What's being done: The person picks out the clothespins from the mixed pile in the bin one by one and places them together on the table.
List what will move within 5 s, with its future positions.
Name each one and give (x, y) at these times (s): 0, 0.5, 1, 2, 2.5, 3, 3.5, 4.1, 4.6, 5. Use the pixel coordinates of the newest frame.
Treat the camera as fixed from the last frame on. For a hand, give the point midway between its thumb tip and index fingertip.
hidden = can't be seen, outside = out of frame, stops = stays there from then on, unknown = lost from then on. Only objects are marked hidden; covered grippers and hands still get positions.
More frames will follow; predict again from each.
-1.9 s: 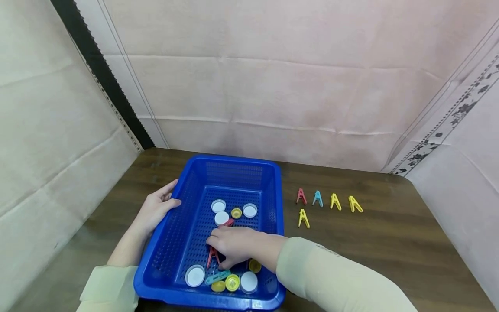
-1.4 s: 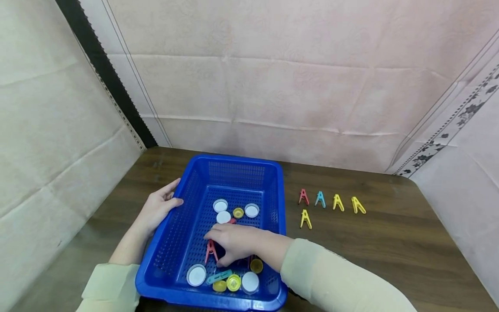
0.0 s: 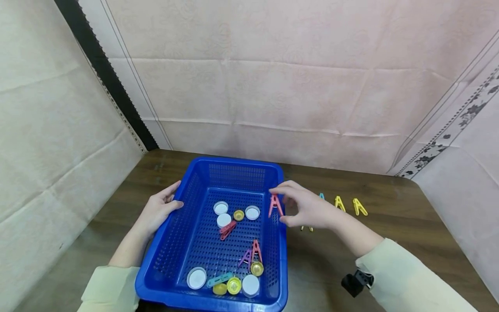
red clothespin: (275, 205) (311, 204) (324, 215) (322, 222) stops
right hand: (272, 205) (311, 205) (324, 216) (323, 220) (309, 203) (282, 195) (257, 195) (233, 205) (228, 211) (228, 207)

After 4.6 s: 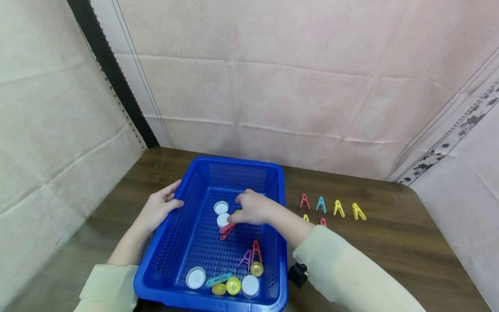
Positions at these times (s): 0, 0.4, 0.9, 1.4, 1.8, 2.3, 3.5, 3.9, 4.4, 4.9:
red clothespin: (227, 231) (227, 231) (227, 231) (227, 231) (226, 233) (226, 232) (225, 238) (226, 232) (228, 226) (223, 220)
right hand: (229, 212) (229, 208) (220, 207) (222, 222) (227, 232) (227, 234) (224, 238) (226, 240) (226, 236) (219, 223)

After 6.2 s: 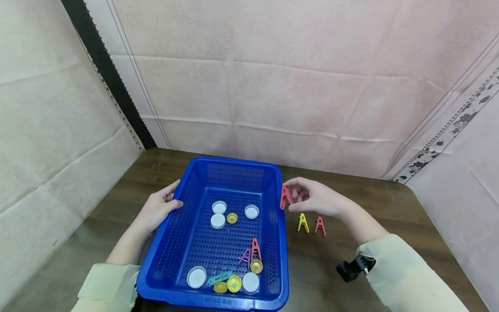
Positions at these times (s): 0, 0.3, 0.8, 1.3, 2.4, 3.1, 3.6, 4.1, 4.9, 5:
red clothespin: (285, 196) (300, 199) (333, 207) (338, 221) (337, 229) stops
right hand: (285, 196) (301, 200) (333, 209) (338, 221) (339, 224) (304, 206) (281, 204) (264, 212) (214, 220) (210, 223)

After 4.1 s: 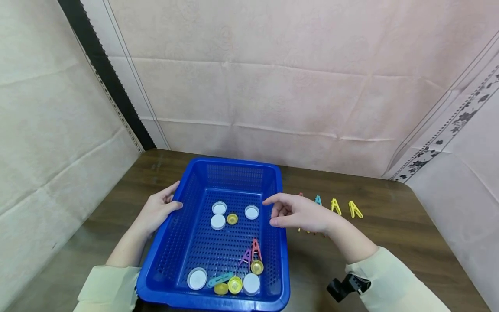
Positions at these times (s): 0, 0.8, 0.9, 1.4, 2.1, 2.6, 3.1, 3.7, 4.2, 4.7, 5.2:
light blue clothespin: (220, 279) (220, 279) (220, 279) (220, 279) (220, 279) (216, 284) (210, 285) (208, 284) stops
right hand: (265, 213) (215, 221) (210, 224) (198, 244) (210, 266) (204, 276) (202, 278) (208, 282) (209, 283) (206, 284) (205, 287)

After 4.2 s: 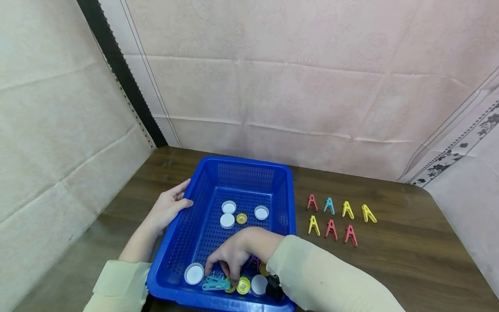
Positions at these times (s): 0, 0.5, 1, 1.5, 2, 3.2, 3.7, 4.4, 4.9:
light blue clothespin: (217, 284) (216, 283) (214, 285) (214, 285) (211, 283) (202, 280) (207, 270) (235, 230) (270, 218)
right hand: (217, 282) (215, 283) (213, 285) (214, 286) (211, 285) (201, 280) (202, 266) (231, 225) (267, 213)

